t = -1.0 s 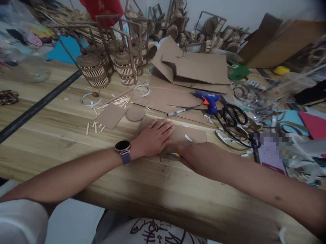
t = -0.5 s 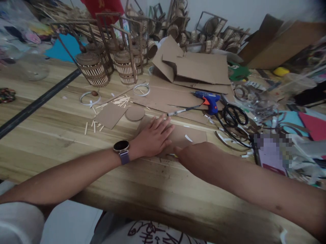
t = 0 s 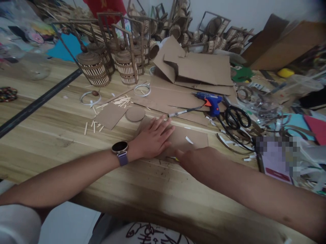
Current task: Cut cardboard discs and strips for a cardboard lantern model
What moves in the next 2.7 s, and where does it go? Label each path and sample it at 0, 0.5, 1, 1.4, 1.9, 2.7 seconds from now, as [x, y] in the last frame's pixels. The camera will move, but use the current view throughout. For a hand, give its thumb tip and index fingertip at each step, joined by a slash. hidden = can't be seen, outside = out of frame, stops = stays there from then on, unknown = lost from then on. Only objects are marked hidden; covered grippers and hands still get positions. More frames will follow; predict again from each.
yellow and black utility knife: [175, 159] [178, 160] [181, 162] [183, 163] [187, 164] [195, 167]
right hand: [190, 161]/[180, 160] [193, 161]/[183, 161] [196, 162]/[186, 162] [200, 162]/[189, 163] [204, 164]/[187, 160] [210, 165]/[190, 158]

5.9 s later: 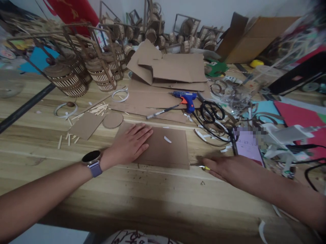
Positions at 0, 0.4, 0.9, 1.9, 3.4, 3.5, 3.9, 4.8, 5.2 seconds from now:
yellow and black utility knife: [207, 169] [193, 162] [159, 161] [166, 162] [274, 159] [271, 159] [299, 159] [153, 169] [150, 171]
left hand: [148, 145]/[153, 132] [149, 145]/[153, 132] [150, 145]/[153, 132] [149, 145]/[153, 132] [148, 145]/[152, 132] [147, 144]/[151, 132] [135, 137]/[141, 130] [149, 149]/[152, 138] [151, 150]/[153, 138]
right hand: [210, 165]/[210, 171] [192, 163]/[192, 162] [162, 162]/[164, 161] [180, 160]/[172, 162] [260, 156]/[259, 166] [257, 152]/[256, 162] [276, 153]/[274, 161] [156, 171]/[154, 168] [157, 171]/[154, 170]

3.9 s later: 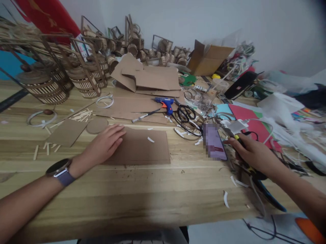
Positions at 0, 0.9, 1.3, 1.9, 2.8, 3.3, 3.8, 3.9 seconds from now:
yellow and black utility knife: [240, 142] [140, 167] [138, 169] [138, 169] hidden hidden hidden [186, 158]
left hand: [122, 140]/[128, 133] [136, 149]/[138, 139] stops
right hand: [228, 140]/[228, 146] [143, 168]/[141, 166] [145, 168]/[141, 168] [146, 166]/[143, 168] unknown

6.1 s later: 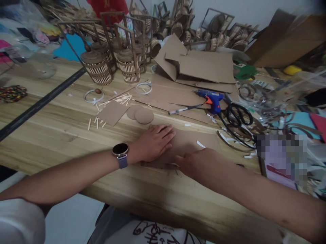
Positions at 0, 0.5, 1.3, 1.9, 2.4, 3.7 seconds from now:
yellow and black utility knife: [176, 165] [232, 171] [253, 200] [209, 155] [185, 147] [186, 150]
rectangular cardboard sheet with shipping label: [181, 148] [181, 148] [185, 146] [159, 162] [164, 165] [164, 165]
left hand: [172, 146]/[174, 133] [172, 148]/[174, 133] [176, 140]/[169, 141] [156, 171]/[152, 177] [174, 133]/[175, 119] [173, 133]/[175, 120]
right hand: [189, 164]/[184, 166] [224, 169]/[214, 163] [222, 169]/[225, 168] [197, 154]/[199, 155] [184, 150]/[187, 151] [201, 151]/[189, 151]

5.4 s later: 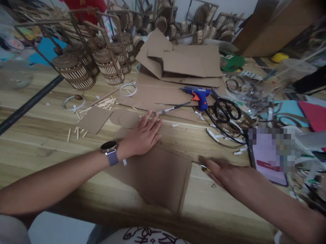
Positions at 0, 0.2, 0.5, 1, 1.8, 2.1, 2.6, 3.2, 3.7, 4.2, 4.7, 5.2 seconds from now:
yellow and black utility knife: [208, 170] [213, 171] [188, 158] [171, 151] [224, 164] [203, 144] [217, 152] [217, 152] [217, 152] [220, 153] [221, 184] [224, 189]
rectangular cardboard sheet with shipping label: [152, 172] [152, 172] [152, 172] [152, 172] [152, 172] [152, 172] [141, 176] [144, 172] [146, 167] stops
left hand: [160, 136]/[161, 121] [160, 135]/[162, 122] [161, 136]/[162, 121] [160, 136]/[161, 122] [161, 136]/[162, 121] [153, 148]/[153, 134] [140, 160]/[140, 147] [138, 199]/[137, 198] [135, 181]/[149, 189] [134, 184]/[150, 189] [134, 185]/[149, 189] [139, 186]/[150, 188]
right hand: [211, 169]/[203, 165] [216, 170]/[215, 171] [190, 160]/[190, 159] [173, 152]/[176, 153] [218, 167]/[218, 163] [200, 146]/[197, 134] [177, 165]/[176, 160] [182, 202]/[174, 198] [196, 175]/[189, 170] [225, 156]/[211, 149] [224, 193]/[213, 188] [228, 196]/[214, 181]

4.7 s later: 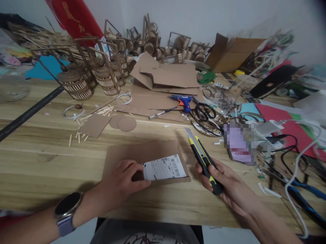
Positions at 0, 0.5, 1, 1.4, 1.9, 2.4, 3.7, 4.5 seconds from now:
yellow and black utility knife: [203, 161] [207, 166] [207, 165] [211, 170] [205, 161] [202, 161] [199, 154] [195, 150]
rectangular cardboard sheet with shipping label: [146, 163] [146, 161] [148, 153] [148, 151] [146, 148] [144, 149] [140, 154] [144, 158]
left hand: [135, 179]/[149, 182] [140, 179]/[150, 180] [143, 167]/[150, 169] [143, 167]/[152, 167] [148, 163]/[155, 160] [148, 162]/[156, 160] [156, 163]/[182, 140] [166, 162]/[182, 139]
right hand: [205, 165]/[199, 168] [209, 169]/[201, 166] [212, 171]/[202, 157] [218, 176]/[206, 163] [209, 167]/[199, 154] [206, 167]/[197, 153] [203, 160]/[196, 150] [200, 156]/[193, 146]

